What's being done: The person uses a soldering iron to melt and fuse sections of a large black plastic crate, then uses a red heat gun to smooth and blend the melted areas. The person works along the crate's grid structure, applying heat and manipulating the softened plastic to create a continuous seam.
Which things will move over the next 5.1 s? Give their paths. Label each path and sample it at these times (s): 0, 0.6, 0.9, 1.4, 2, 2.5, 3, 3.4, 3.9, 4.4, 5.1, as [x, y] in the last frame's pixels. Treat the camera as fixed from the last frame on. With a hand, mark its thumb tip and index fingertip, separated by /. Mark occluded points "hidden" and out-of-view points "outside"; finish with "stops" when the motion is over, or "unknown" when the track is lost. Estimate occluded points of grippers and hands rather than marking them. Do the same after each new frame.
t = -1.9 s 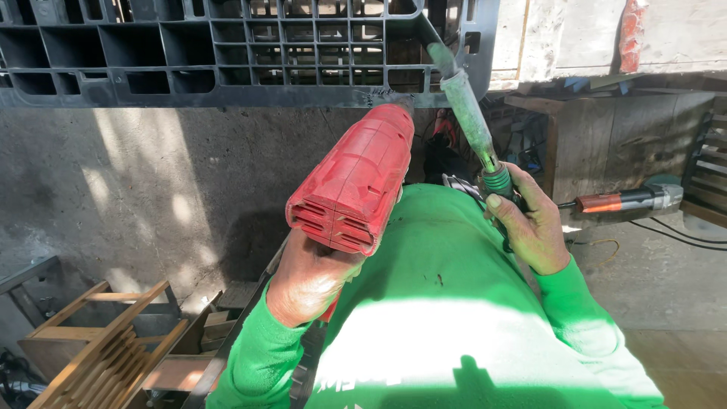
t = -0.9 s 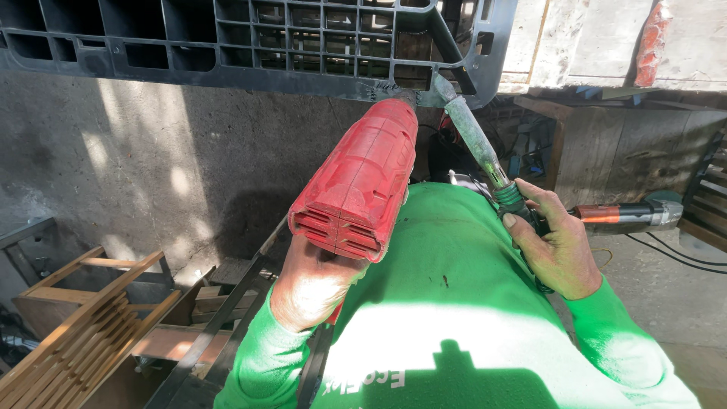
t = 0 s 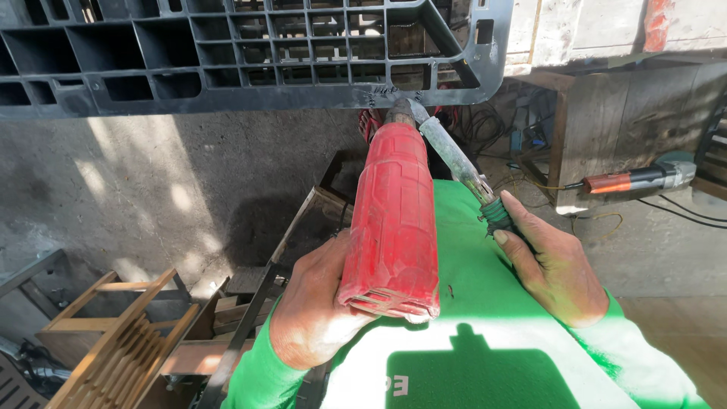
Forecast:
red heat gun: [393, 218] [393, 218] [389, 218] [383, 216] [382, 214] [375, 214] [374, 210] [376, 212] [371, 214] stops
green-handled soldering iron: [477, 187] [485, 184] [481, 182] [485, 180] [484, 182] [483, 186] [482, 189] [485, 190] [485, 189] [491, 181] [482, 176]
left hand: [406, 310]/[397, 246] [401, 306]/[394, 240] [393, 303]/[393, 244] [392, 305]/[392, 244] [391, 303]/[393, 250] [385, 305]/[383, 270] [389, 307]/[386, 270] [385, 302]/[384, 252] [385, 311]/[384, 265] [384, 314]/[380, 267] [383, 312]/[381, 259]
right hand: [501, 239]/[507, 192] [501, 240]/[515, 189] [503, 235]/[513, 184] [497, 240]/[517, 186] [499, 237]/[514, 183] [498, 240]/[514, 189] [497, 249]/[513, 197] [501, 250]/[516, 198] [499, 244]/[517, 194] [505, 238]/[526, 184] [499, 237]/[513, 182]

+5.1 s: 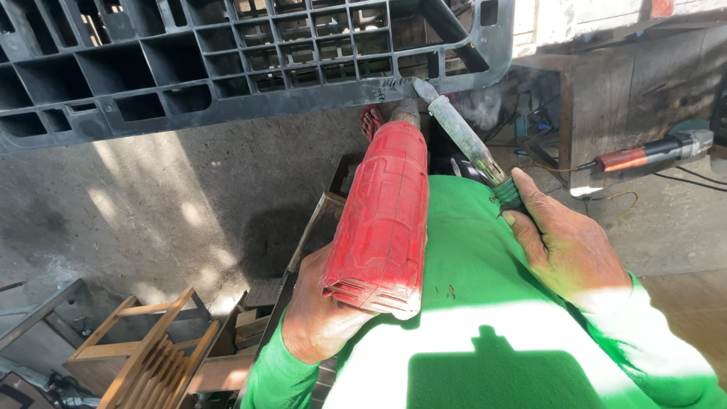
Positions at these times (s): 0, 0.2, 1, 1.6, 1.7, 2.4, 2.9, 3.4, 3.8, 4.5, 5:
red heat gun: [381, 216] [380, 217] [374, 217] [376, 221] [378, 222] [365, 214] [335, 221] [331, 223] [408, 189] [366, 237] [368, 230]
green-handled soldering iron: [487, 167] [486, 168] [484, 155] [506, 124] [512, 118] [523, 81] [514, 56] [480, 36] [432, 21] [430, 40] [415, 56]
left hand: [403, 306]/[396, 255] [403, 305]/[396, 256] [410, 308]/[395, 263] [421, 301]/[401, 263] [420, 298]/[402, 262] [396, 267]/[395, 241] [380, 268]/[369, 238] [379, 265]/[371, 240] [459, 253]/[388, 223] [421, 276]/[393, 250] [423, 267]/[394, 241]
right hand: [510, 225]/[519, 170] [509, 222]/[519, 168] [517, 206]/[515, 151] [554, 166]/[537, 107] [563, 162]/[545, 103] [589, 113]/[556, 61] [583, 96]/[571, 41] [559, 54]/[520, 9] [510, 17]/outside [493, 27]/[455, 4] [472, 47]/[430, 24]

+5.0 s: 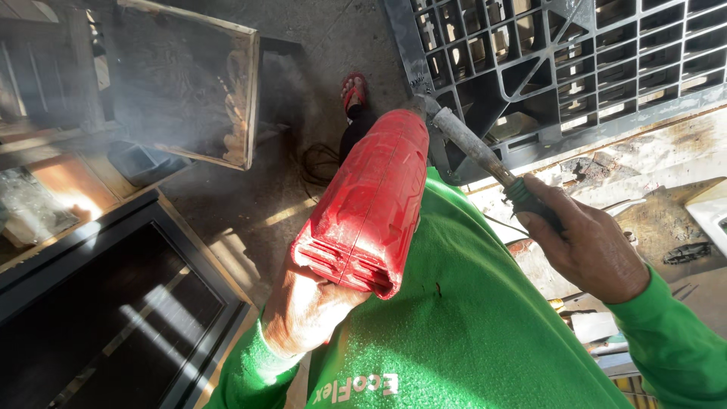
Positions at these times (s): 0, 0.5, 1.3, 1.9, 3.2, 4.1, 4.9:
green-handled soldering iron: [501, 174] [493, 166] [504, 173] [501, 168] [490, 209] [491, 207] [507, 191]
left hand: [372, 283]/[368, 235] [375, 284]/[368, 238] [366, 288]/[363, 261] [369, 281]/[373, 243] [351, 273]/[359, 245] [351, 272]/[358, 252] [358, 288]/[358, 245]
right hand: [525, 222]/[527, 181] [517, 216]/[522, 177] [529, 211]/[528, 184] [524, 213]/[524, 183] [493, 261]/[510, 222] [508, 252]/[510, 230] [530, 235]/[530, 211]

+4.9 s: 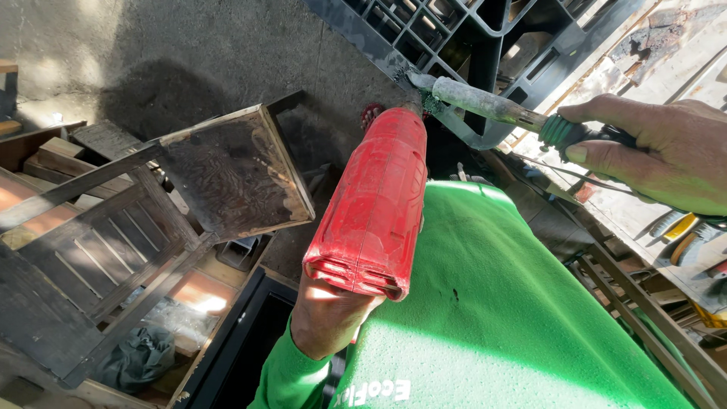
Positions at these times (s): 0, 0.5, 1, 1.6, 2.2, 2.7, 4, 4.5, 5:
green-handled soldering iron: [530, 120] [526, 115] [525, 112] [529, 113] [531, 122] [531, 131] [530, 118] [525, 103] [521, 100]
left hand: [394, 288]/[379, 247] [380, 276]/[379, 265] [384, 283]/[377, 264] [381, 283]/[378, 262] [389, 284]/[377, 251] [391, 281]/[383, 255] [409, 286]/[395, 263] [412, 289]/[406, 259] [412, 283]/[402, 243]
right hand: [576, 159]/[571, 129] [580, 157]/[573, 126] [577, 150]/[571, 115] [577, 154]/[573, 118] [578, 166]/[574, 130] [573, 175]/[568, 139] [578, 167]/[567, 123] [576, 147]/[563, 108] [570, 139]/[557, 95]

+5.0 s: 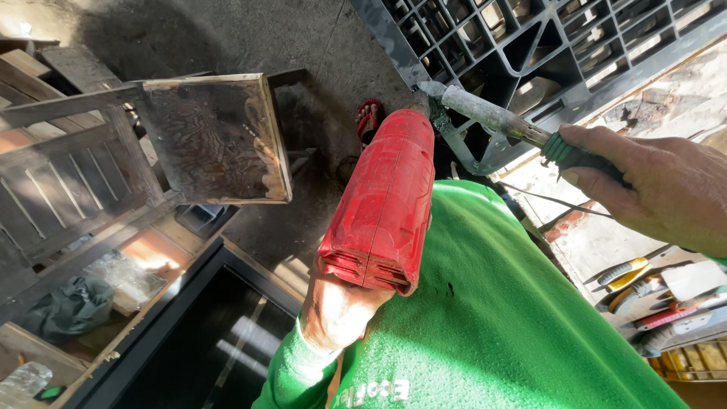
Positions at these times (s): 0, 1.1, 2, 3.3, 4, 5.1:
red heat gun: [382, 202] [375, 198] [371, 192] [369, 188] [370, 186] [369, 195]
green-handled soldering iron: [534, 135] [533, 116] [542, 118] [536, 85] [536, 85] [555, 92]
left hand: [396, 278]/[395, 238] [393, 270]/[391, 238] [393, 266]/[388, 233] [390, 256]/[381, 223] [389, 256]/[383, 224] [391, 265]/[383, 228]
right hand: [568, 182]/[566, 140] [578, 166]/[576, 115] [589, 164]/[589, 121] [588, 131]/[588, 81] [591, 131]/[591, 79] [619, 139]/[612, 93]

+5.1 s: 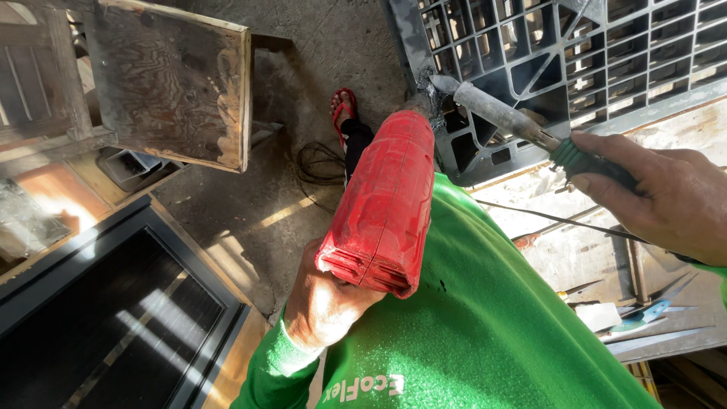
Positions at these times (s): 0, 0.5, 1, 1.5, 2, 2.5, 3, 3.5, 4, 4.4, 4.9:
red heat gun: [382, 204] [383, 206] [391, 207] [391, 206] [396, 185] [512, 210] [508, 190] [522, 208] [516, 218] [522, 217] [526, 213]
green-handled soldering iron: [544, 141] [541, 144] [542, 150] [539, 141] [517, 196] [478, 250] [459, 248] [436, 250] [430, 260] [424, 253] [421, 251]
left hand: [394, 279]/[391, 240] [393, 280]/[392, 245] [399, 282]/[392, 242] [391, 286]/[391, 247] [375, 267]/[385, 245] [455, 277]/[489, 248] [455, 252]/[472, 224] [490, 252]/[494, 227] [494, 244]/[490, 226] [505, 236]/[494, 221] [510, 234]/[497, 215]
right hand: [590, 193]/[587, 153] [581, 194]/[579, 152] [577, 197]/[575, 150] [576, 195]/[578, 156] [532, 249]/[540, 212] [449, 293]/[480, 272] [430, 288]/[460, 269] [399, 276]/[433, 273] [393, 271]/[419, 278] [387, 267]/[413, 271] [384, 268]/[412, 270]

